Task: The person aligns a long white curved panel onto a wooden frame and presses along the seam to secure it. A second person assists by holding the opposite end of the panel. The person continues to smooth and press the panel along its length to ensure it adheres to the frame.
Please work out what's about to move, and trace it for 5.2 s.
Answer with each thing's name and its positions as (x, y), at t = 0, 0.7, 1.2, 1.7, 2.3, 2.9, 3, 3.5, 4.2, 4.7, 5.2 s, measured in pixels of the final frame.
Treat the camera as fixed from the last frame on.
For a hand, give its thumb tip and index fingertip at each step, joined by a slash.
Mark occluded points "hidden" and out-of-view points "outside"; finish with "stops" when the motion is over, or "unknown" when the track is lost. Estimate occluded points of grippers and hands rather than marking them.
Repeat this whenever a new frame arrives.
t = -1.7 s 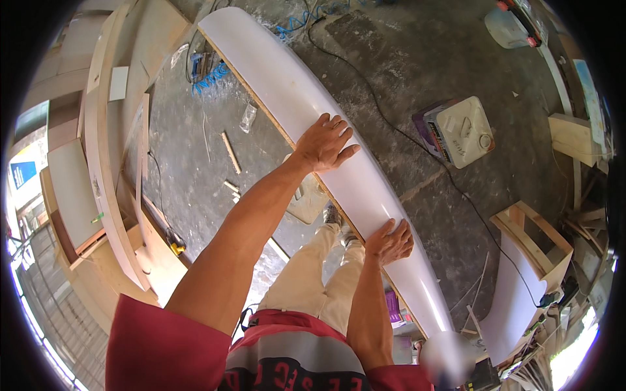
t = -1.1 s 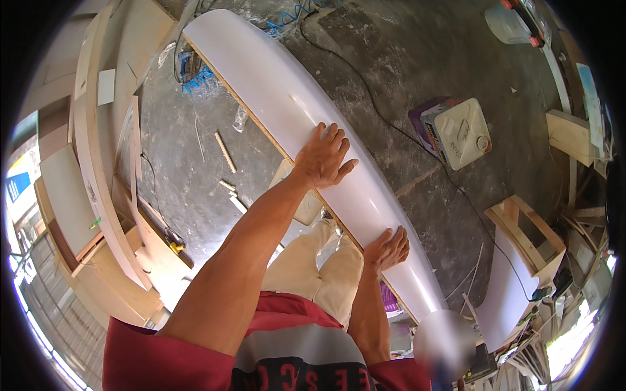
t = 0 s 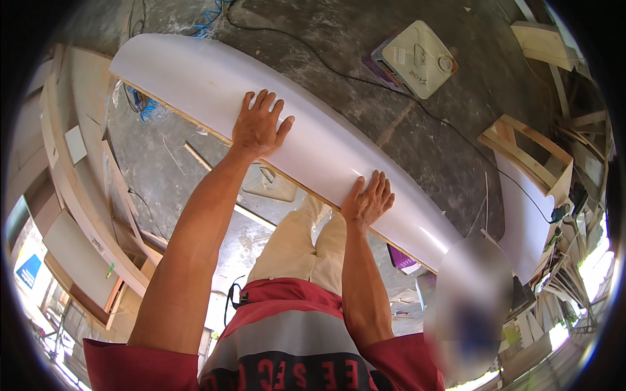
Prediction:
long white curved panel with wooden frame: (313, 152) (343, 172) (380, 197) (385, 201) (381, 192) (388, 196) (389, 197) (383, 192) (394, 202) (389, 197) (389, 196)
left hand: (288, 118)/(278, 103) (280, 112)/(272, 97) (271, 105)/(266, 92) (267, 103)/(262, 90) stops
right hand: (360, 179)/(377, 173) (355, 175)/(374, 169) (351, 172)/(370, 167) (349, 171)/(367, 166) unknown

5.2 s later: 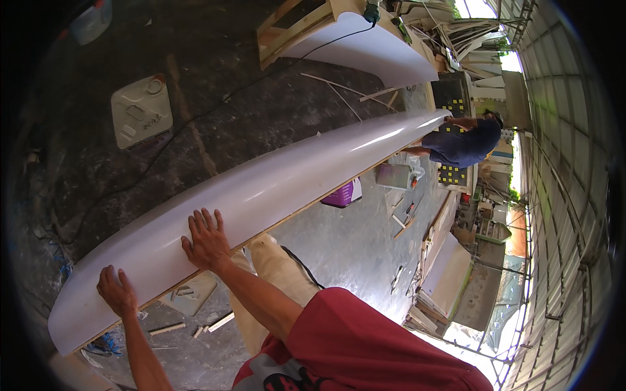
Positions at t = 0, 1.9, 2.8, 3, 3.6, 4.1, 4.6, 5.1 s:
long white curved panel with wooden frame: (237, 203) (215, 222) (250, 206) (254, 200) (279, 189) (295, 182) (307, 170) (324, 162)
left hand: (117, 271)/(109, 267) (160, 242)/(148, 245) (165, 239)/(154, 239) (236, 205)/(220, 205) (239, 200)/(221, 201) (231, 205)/(212, 206) (284, 179)/(268, 177) (284, 180)/(267, 179)
right hand: (185, 238)/(194, 216) (234, 205)/(240, 191) (257, 195)/(262, 181) (258, 193)/(262, 181) (309, 167)/(312, 156) (307, 170)/(310, 159) (305, 170)/(307, 159) (343, 153)/(345, 145)

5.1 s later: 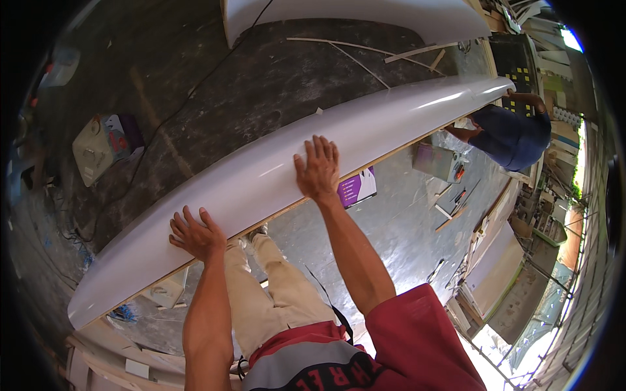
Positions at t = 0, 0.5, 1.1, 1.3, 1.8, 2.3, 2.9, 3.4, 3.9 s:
long white curved panel with wooden frame: (259, 178) (265, 177) (244, 192) (225, 200) (170, 239) (154, 248) (140, 250) (123, 268) (115, 277)
left hand: (201, 210)/(185, 209) (198, 212)/(182, 210) (202, 212)/(184, 211) (207, 209)/(187, 208) (215, 200)/(197, 200) (213, 194)/(200, 193) (111, 264)/(109, 261) (102, 271)/(97, 262) (87, 282)/(85, 280)
right hand: (290, 160)/(302, 144) (296, 154)/(309, 139) (299, 155)/(312, 139) (304, 152)/(315, 136) (311, 147)/(319, 133) (248, 179)/(255, 160) (272, 158)/(282, 140) (126, 255)/(128, 243) (116, 261)/(124, 245)

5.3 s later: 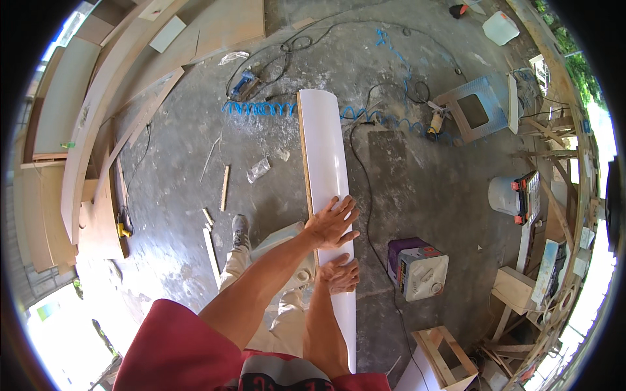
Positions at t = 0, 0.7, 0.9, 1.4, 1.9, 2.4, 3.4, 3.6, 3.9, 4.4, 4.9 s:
long white curved panel with wooden frame: (337, 249) (335, 228) (335, 222) (335, 216) (334, 192) (335, 185) (333, 176) (333, 175) (340, 172) (336, 174) (334, 199)
left hand: (357, 233)/(356, 210) (306, 108)/(304, 126) (296, 108)/(302, 128) (293, 113)/(301, 134) (292, 130)/(300, 151) (294, 135)/(301, 156) (290, 121)/(300, 144) (278, 115)/(295, 143) (278, 113)/(296, 142) (276, 121)/(291, 149) (274, 120)/(282, 149)
right hand: (346, 255)/(354, 261) (353, 266)/(357, 269) (351, 270)/(357, 273) (352, 275)/(358, 278) (346, 204)/(355, 214) (342, 193)/(355, 201) (345, 179)/(352, 195) (346, 180)/(353, 197) (344, 198)/(355, 205) (341, 195)/(353, 202) (338, 175)/(348, 193)

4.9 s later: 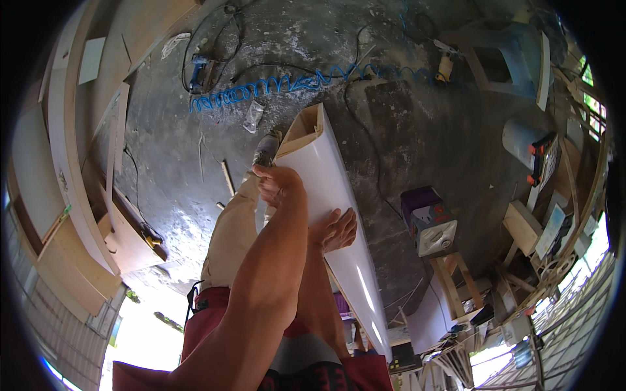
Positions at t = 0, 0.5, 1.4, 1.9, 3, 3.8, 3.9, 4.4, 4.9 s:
long white curved panel with wooden frame: (340, 235) (341, 238) (334, 226) (334, 225) (340, 223) (354, 239) (357, 240) (348, 237) (350, 249)
left hand: (253, 162)/(274, 178) (245, 160)/(261, 175) (256, 162)/(269, 174) (261, 158)/(276, 175) (256, 161)/(274, 179) (248, 151)/(261, 169) (250, 147)/(263, 165) (233, 129)/(241, 142) (263, 162)/(273, 173)
right hand: (340, 207)/(352, 209) (327, 204)/(348, 207) (298, 208)/(343, 198) (302, 208)/(344, 197) (323, 182)/(339, 180) (343, 237)/(353, 236) (341, 236)/(351, 235) (334, 225)/(346, 225) (336, 223)/(347, 224)

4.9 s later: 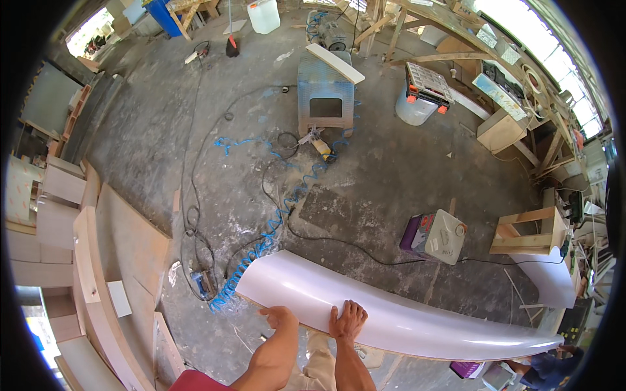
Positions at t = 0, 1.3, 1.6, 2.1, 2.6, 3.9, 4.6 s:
long white curved panel with wooden frame: (372, 318) (390, 323) (389, 326) (379, 323) (380, 325) (405, 331) (414, 331)
left hand: (257, 307)/(276, 313) (240, 316)/(239, 309) (245, 306)/(251, 310) (254, 307)/(259, 311) (254, 303)/(259, 305) (305, 314)/(313, 322) (289, 317)/(298, 320)
right hand: (334, 308)/(345, 302) (381, 322)/(391, 314) (383, 324)/(392, 317) (354, 319)/(369, 310) (354, 314)/(367, 307) (381, 319)/(386, 316) (421, 331)/(429, 324)

